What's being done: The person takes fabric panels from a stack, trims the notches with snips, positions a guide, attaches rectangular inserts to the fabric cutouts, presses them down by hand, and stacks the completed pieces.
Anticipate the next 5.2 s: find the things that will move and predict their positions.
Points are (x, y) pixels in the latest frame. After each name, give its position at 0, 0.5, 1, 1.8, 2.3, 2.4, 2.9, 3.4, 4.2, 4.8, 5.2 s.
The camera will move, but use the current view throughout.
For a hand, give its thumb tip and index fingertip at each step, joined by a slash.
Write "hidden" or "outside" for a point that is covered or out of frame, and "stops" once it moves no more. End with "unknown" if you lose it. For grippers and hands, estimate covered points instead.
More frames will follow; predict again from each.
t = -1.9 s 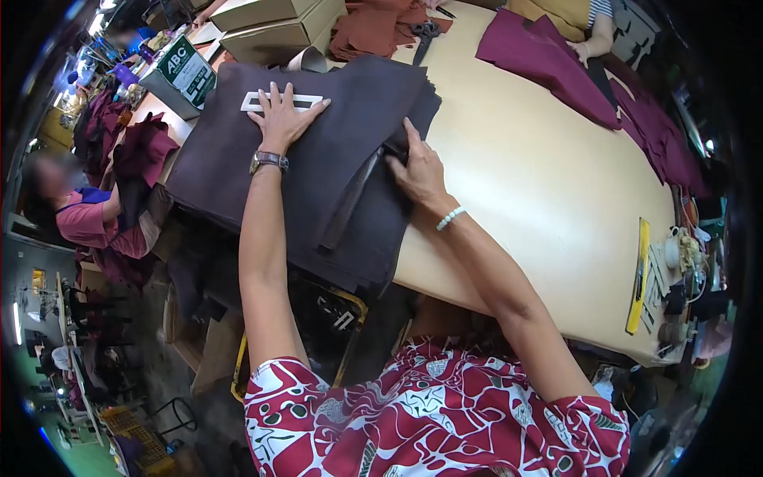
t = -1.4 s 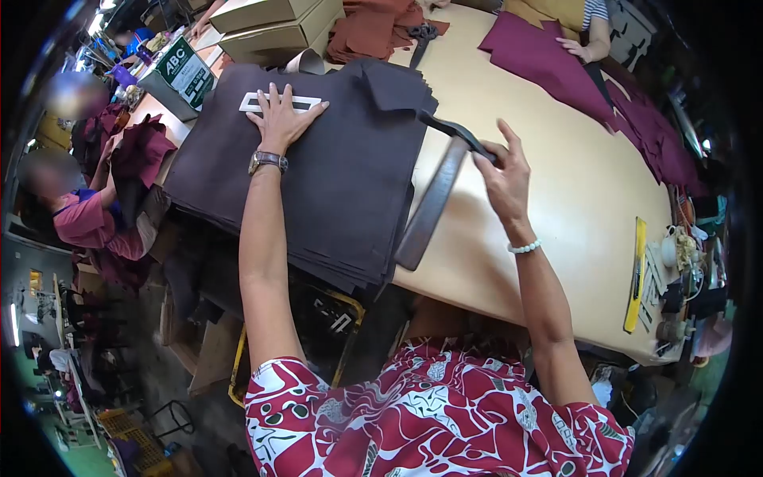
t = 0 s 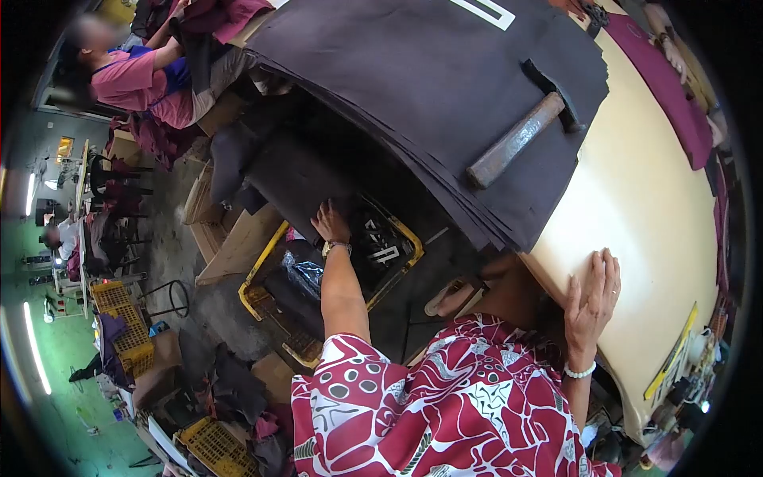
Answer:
dark brown fabric panel: (298, 179) (298, 179) (383, 223) (697, 198) (671, 289) (670, 306) (655, 295) (631, 243) (626, 226) (658, 294) (659, 291)
left hand: (333, 210)/(330, 201) (336, 206)/(331, 207) (508, 204)/(507, 192) unknown
right hand: (579, 279)/(599, 253) (582, 280)/(601, 253) (567, 268)/(595, 219) unknown

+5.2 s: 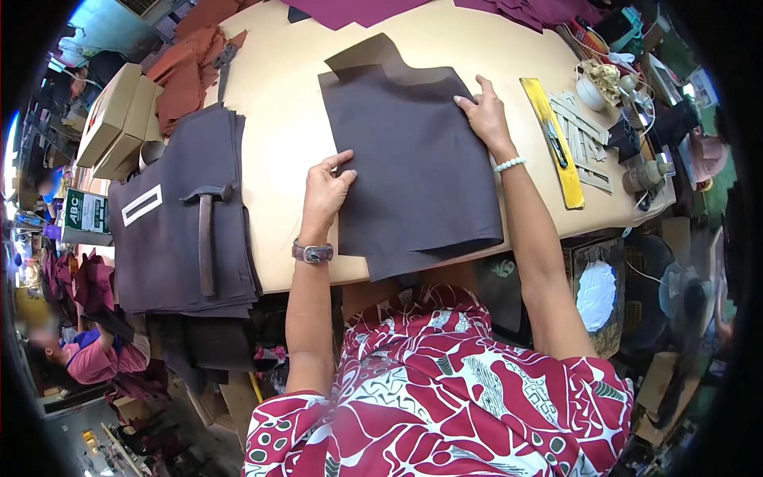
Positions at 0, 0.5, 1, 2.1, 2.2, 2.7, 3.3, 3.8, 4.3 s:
dark brown fabric panel: (414, 167) (422, 181) (408, 175) (409, 175) (411, 174) (406, 178) (402, 178) (404, 170) (393, 196)
left hand: (356, 175)/(351, 156) (383, 206)/(382, 189) (355, 178)/(352, 159) (362, 187)/(355, 165) (358, 185)/(353, 164) (488, 204)/(473, 171) (498, 226)/(474, 171) (498, 232)/(473, 177) (480, 194)/(467, 182)
right hand: (454, 99)/(478, 82) (462, 138)/(487, 103) (461, 131)/(480, 94) (464, 127)/(480, 93) (461, 127)/(478, 92) (459, 131)/(479, 95) (496, 187)/(486, 156) (463, 105)/(463, 72) (462, 149)/(477, 98)

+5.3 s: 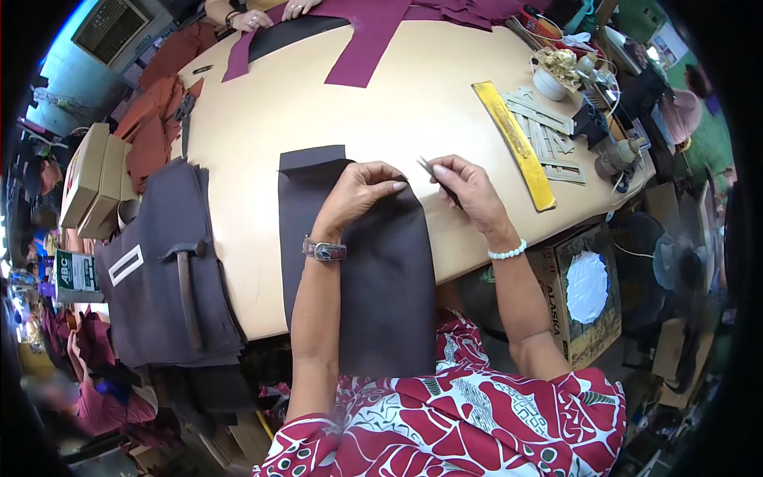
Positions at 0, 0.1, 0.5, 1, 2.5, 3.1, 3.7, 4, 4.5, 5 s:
dark brown fabric panel: (370, 262) (368, 265) (369, 267) (368, 269) (371, 264) (372, 268) (346, 250) (339, 249) (342, 259) (381, 278)
thread snips: (441, 181) (422, 186) (416, 196) (416, 198) (490, 135) (493, 145) (496, 159) stops
left hand: (402, 186)/(405, 179) (399, 196)/(402, 176) (395, 193)/(393, 162) (397, 197)/(395, 159) (401, 161)/(409, 143) (396, 166)/(388, 133) (299, 264)/(284, 250) (318, 268)/(280, 245) (260, 281)/(239, 247) (250, 270)/(227, 241)
right hand: (435, 169)/(426, 168) (423, 185)/(413, 181) (423, 195)/(423, 168) (420, 195)/(424, 167) (492, 140)/(505, 123) (480, 154)/(491, 128) (337, 259)/(342, 230) (310, 247)/(314, 237) (475, 190)/(473, 161) (511, 167)/(510, 153)

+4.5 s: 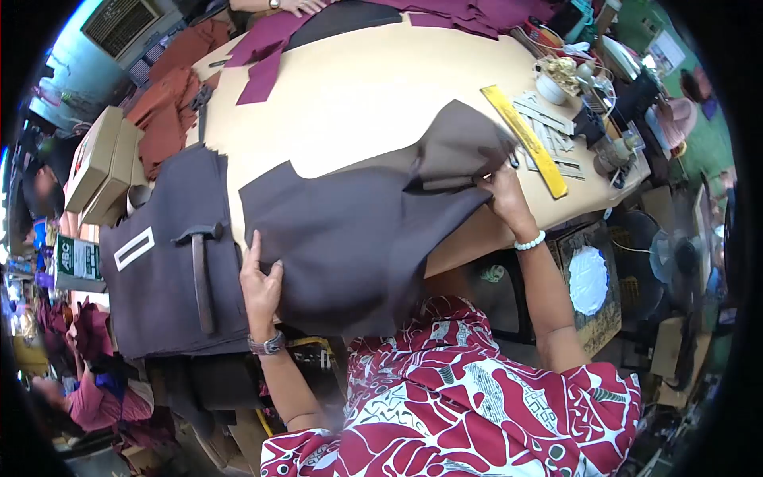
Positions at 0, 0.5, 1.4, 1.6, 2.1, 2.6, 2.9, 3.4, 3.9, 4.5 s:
dark brown fabric panel: (364, 238) (402, 256) (403, 218) stops
thread snips: (513, 157) (513, 157) (507, 139) (506, 138) (442, 131) (289, 178) (452, 122) (463, 130) stops
yellow guide strip: (527, 140) (527, 140) (527, 140) (527, 140) (527, 140) (527, 140) (527, 140) (523, 135) (427, 123) (393, 204)
right hand: (484, 182)/(482, 155) (516, 162)/(516, 149) (499, 156)/(507, 145) (511, 144)/(513, 139) (447, 143)/(452, 126) (295, 188)/(291, 165) (454, 132)/(458, 117) (527, 146)/(544, 139) (482, 125)/(476, 119) (471, 196)/(474, 176)

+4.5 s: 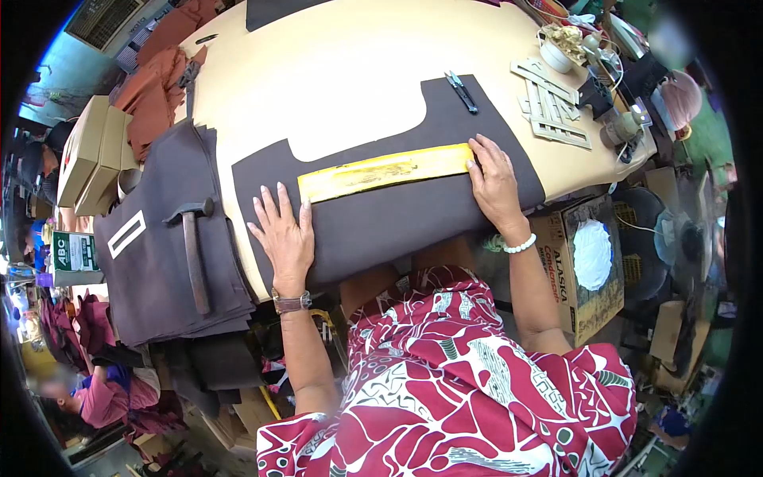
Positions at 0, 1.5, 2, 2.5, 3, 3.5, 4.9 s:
yellow guide strip: (386, 171) (370, 160) stops
left hand: (307, 204)/(277, 186) (308, 218)/(299, 196) unknown
right hand: (471, 162)/(475, 141) (459, 154)/(457, 144) unknown

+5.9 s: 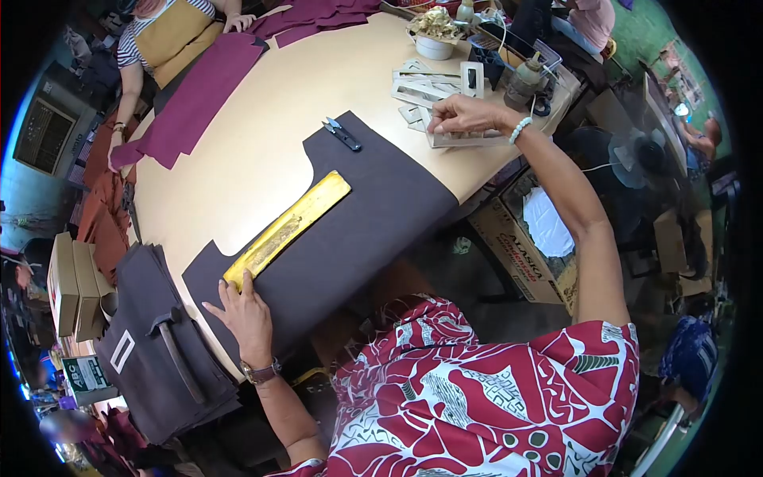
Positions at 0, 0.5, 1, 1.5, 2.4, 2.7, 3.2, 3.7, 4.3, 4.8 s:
bunch of rectangular inserts: (451, 123) (383, 125) (283, 280) (287, 323) (272, 309) (277, 296) (274, 288) (299, 294) (303, 260) (294, 256)
rectangular insert: hidden hidden (279, 236) (305, 188) (287, 255) (287, 255) (287, 255) hidden hidden hidden
left hand: (250, 293)/(244, 273) (272, 253)/(254, 239) (262, 275)/(261, 250) (277, 308)/(281, 277) (245, 296)/(251, 269) (251, 301)/(269, 275) (292, 300)/(300, 285) (278, 293)/(292, 279) (305, 280)/(283, 258) (305, 278)/(259, 257)
right hand: (437, 131)/(441, 131) (352, 73)/(344, 74) (292, 185)/(287, 177) (347, 132)/(339, 125) (345, 249)/(332, 234) (352, 205)/(339, 192) (329, 208)/(329, 203) (302, 218)/(294, 201) (330, 183)/(334, 160) (305, 241)/(310, 208)

